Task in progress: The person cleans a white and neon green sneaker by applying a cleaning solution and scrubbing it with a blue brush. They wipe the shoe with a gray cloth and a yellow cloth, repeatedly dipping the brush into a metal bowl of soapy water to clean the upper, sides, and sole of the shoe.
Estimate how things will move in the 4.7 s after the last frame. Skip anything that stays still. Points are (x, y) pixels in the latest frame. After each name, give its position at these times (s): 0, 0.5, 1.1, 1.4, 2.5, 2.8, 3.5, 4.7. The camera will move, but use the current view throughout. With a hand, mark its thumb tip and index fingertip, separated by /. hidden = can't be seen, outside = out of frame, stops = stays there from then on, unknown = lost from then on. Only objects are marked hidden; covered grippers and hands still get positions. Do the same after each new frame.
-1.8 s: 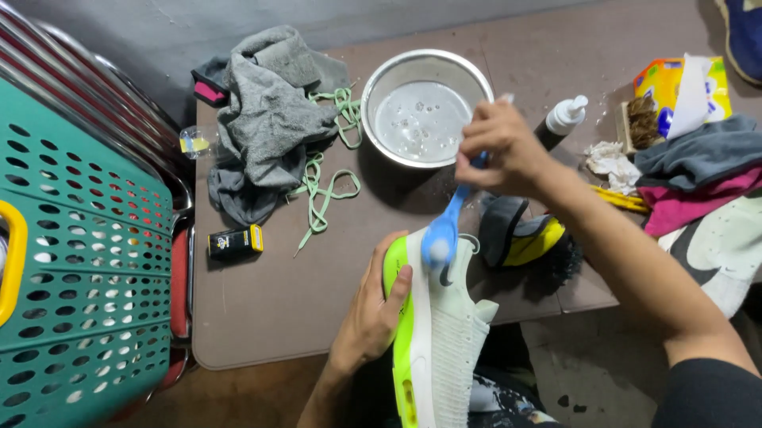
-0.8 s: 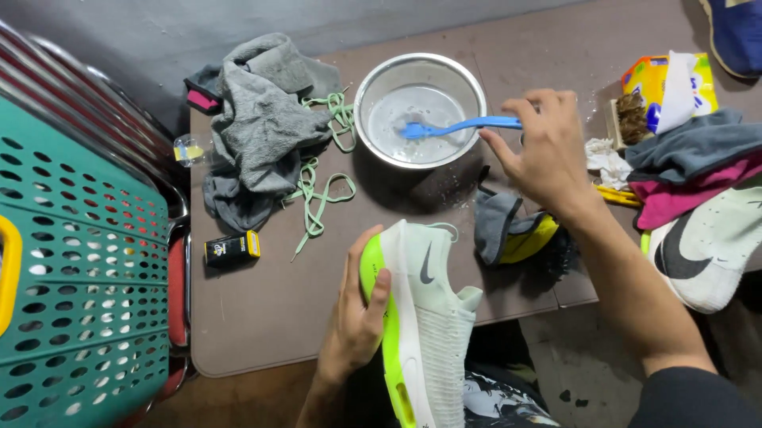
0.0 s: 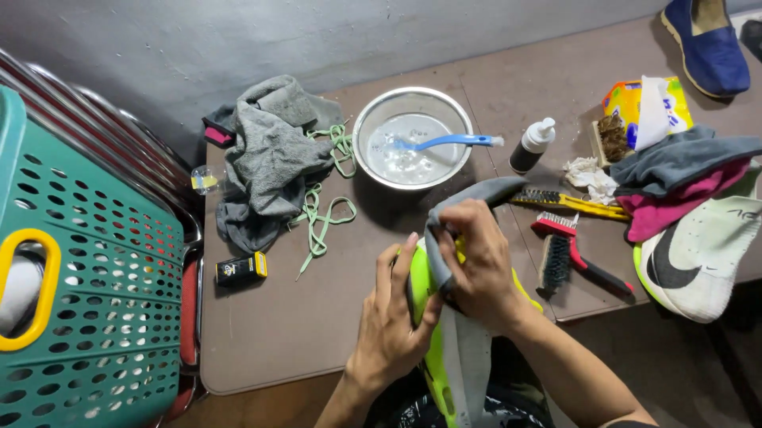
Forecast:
white and neon green sneaker: (456, 339) (424, 317) (440, 333) (424, 324) (418, 268) (426, 286) (427, 285) (397, 276)
yellow and gray cloth: (470, 208) (486, 216) (433, 242) (479, 221) (522, 241) (522, 241) (522, 241) (483, 222)
left hand: (434, 291)/(408, 232) (413, 300)/(384, 240) (416, 289)/(395, 235) (377, 270)/(370, 230) (364, 285)/(329, 261) (366, 309)/(333, 289) (372, 314)/(335, 290) (385, 314)/(320, 270)
right hand: (440, 231)/(437, 221) (476, 169)/(479, 163) (445, 233)/(423, 213) (482, 213)/(481, 202) (503, 242)/(474, 247) (505, 238)/(478, 249) (508, 243)/(483, 249) (484, 237)/(485, 229)

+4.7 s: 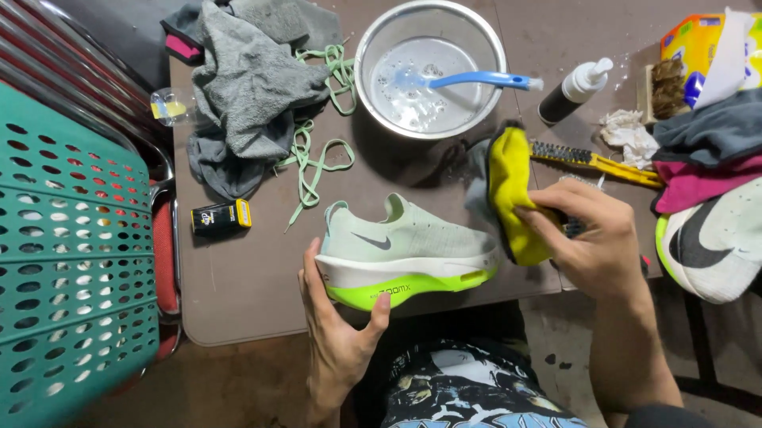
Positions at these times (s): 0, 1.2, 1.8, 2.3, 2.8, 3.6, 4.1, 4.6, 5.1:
white and neon green sneaker: (405, 256) (412, 282) (453, 284) (446, 265) (468, 266) (466, 252) (450, 229) (440, 224) (434, 225)
blue long-handled brush: (470, 77) (470, 77) (470, 77) (470, 77) (470, 77) (470, 77) (470, 77) (470, 77) (448, 86)
yellow and gray cloth: (510, 196) (472, 232) (568, 214) stops
left hand: (389, 300)/(313, 244) (402, 341)/(337, 274) (425, 353)/(406, 348) (400, 302)/(386, 284) (430, 316)/(413, 286) (454, 322)/(406, 267) (427, 291)/(371, 237) (399, 279)/(367, 236) (356, 264)/(356, 250)
right hand: (512, 218)/(514, 207) (487, 240)/(479, 228) (547, 205)/(492, 188) (546, 189)/(499, 190) (533, 171)/(483, 189) (521, 172)/(474, 183) (525, 175)/(502, 172) (493, 144)/(500, 108) (489, 92)/(472, 75)

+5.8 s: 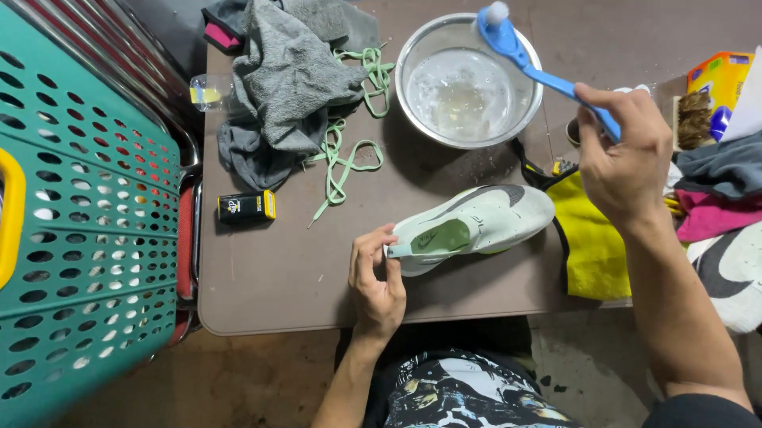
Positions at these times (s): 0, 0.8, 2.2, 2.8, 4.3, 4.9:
white and neon green sneaker: (472, 226) (480, 252) (455, 234) (459, 238) (456, 229) (455, 229)
blue long-handled brush: (550, 81) (553, 70) (570, 183) (536, 244) (507, 238) (494, 255)
left hand: (388, 254)/(393, 242) (395, 231)/(403, 228) (413, 320)/(429, 312) (435, 323)/(451, 316) (415, 320)/(445, 317) (415, 318)/(448, 317)
right hand: (579, 114)/(574, 103) (607, 96)/(605, 76) (556, 183)/(558, 167) (493, 286)/(474, 254) (450, 286)/(440, 280) (439, 301)/(439, 291)

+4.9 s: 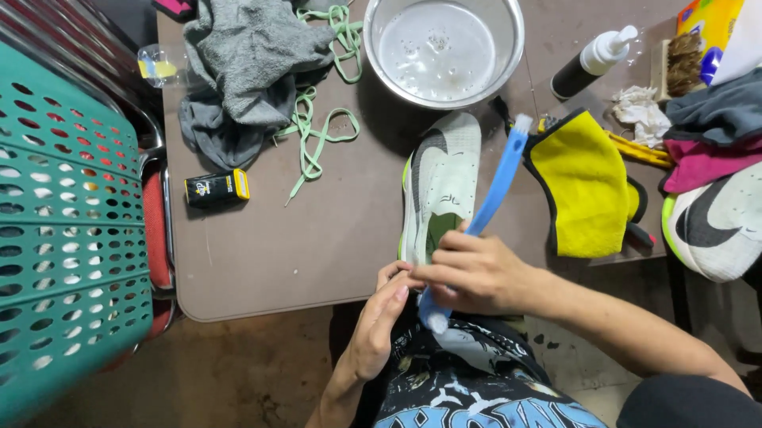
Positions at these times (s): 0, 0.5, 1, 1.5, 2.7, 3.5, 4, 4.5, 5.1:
white and neon green sneaker: (441, 193) (444, 194) (435, 197) (438, 197) (438, 197) (441, 197) (420, 215) (376, 203) (407, 220)
blue long-handled brush: (483, 218) (485, 225) (479, 1) (488, 70) stops
yellow and gray cloth: (583, 182) (583, 182) (583, 182) (589, 182) (634, 270) (438, 267) (493, 307) (684, 186) (645, 194)
left hand: (401, 288)/(437, 285) (400, 287)/(437, 287) (365, 264)/(407, 266) (419, 306)/(422, 277) (591, 366)/(592, 343) (374, 289)/(383, 231) (430, 302)/(426, 246) (422, 288)/(356, 234) (402, 301)/(383, 253)
right hand: (427, 269)/(426, 259) (439, 271)/(430, 267) (474, 9)/outside (572, 216)/(599, 173) (717, 307)/(722, 311) (433, 274)/(460, 274) (527, 288)/(520, 299) (746, 134)/outside (640, 132)/(668, 114)

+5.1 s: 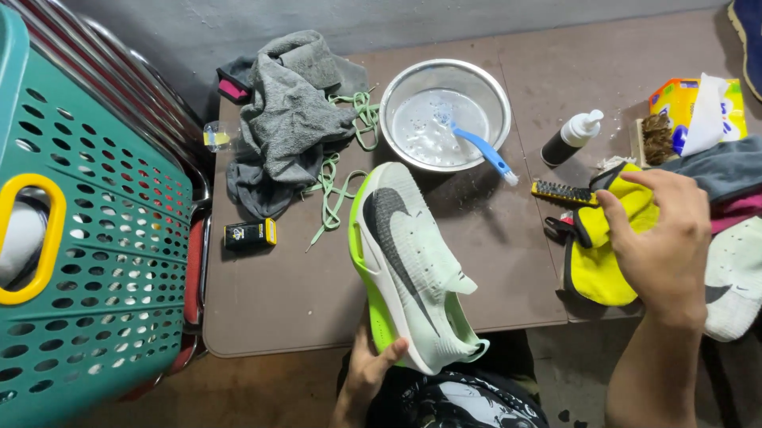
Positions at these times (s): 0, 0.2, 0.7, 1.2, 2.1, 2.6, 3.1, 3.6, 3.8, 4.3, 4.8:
white and neon green sneaker: (411, 267) (417, 269) (411, 264) (407, 263) (400, 243) (408, 239) (414, 235) (412, 246) (408, 251) (385, 250) (379, 246)
yellow and gray cloth: (610, 244) (625, 237) stops
black and white pump bottle: (571, 138) (571, 138) (571, 138) (571, 138) (505, 256) (477, 254) (479, 247) (479, 241) (483, 246) (566, 137) (563, 132)
left hand: (404, 340)/(389, 297) (398, 330)/(391, 297) (386, 309)/(389, 283) (367, 299)/(398, 268) (376, 288)/(387, 263) (394, 290)/(393, 255) (407, 298)/(400, 259) (404, 297)/(400, 257) (390, 296)/(401, 268) (372, 309)/(370, 265) (397, 337)/(344, 259)
right hand: (602, 193)/(623, 179) (551, 182)/(567, 161) (542, 163)/(564, 129) (554, 141)/(611, 97) (486, 269)/(484, 237) (463, 277)/(459, 238) (465, 259)/(464, 236) (468, 247)/(462, 231) (466, 248)/(473, 233) (551, 130)/(595, 89) (469, 168)/(476, 144)

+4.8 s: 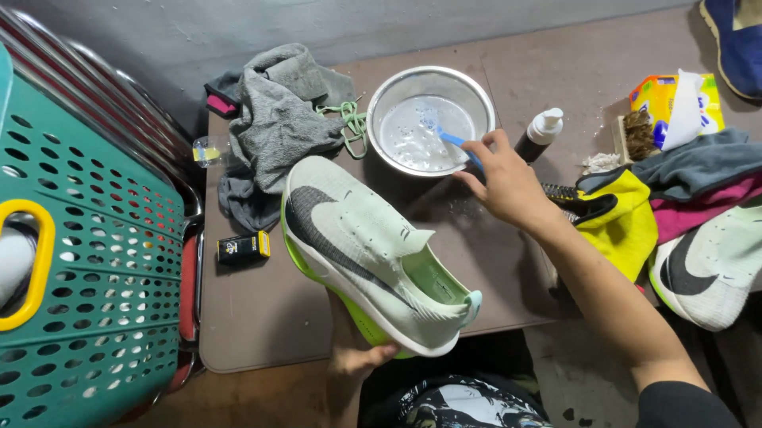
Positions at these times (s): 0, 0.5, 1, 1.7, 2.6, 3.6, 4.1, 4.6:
white and neon green sneaker: (371, 256) (358, 264) (351, 247) (348, 239) (378, 234) (375, 226) (353, 206) (374, 215)
blue long-handled brush: (458, 143) (470, 137) (479, 148) (490, 166) (453, 243) (448, 240) (432, 252) (436, 234)
left hand: (391, 345)/(337, 270) (305, 295)/(348, 251) (298, 252)/(332, 223) (305, 250)/(310, 233) (349, 228)/(327, 226) (344, 244)/(327, 224) (331, 236)/(322, 216) (342, 222)/(340, 201)
right hand: (457, 176)/(463, 152) (495, 149)/(486, 138) (510, 165)/(500, 155) (521, 183)/(514, 168) (453, 251)/(429, 242) (454, 260)/(438, 252) (454, 278)/(443, 260) (448, 257)/(435, 245)

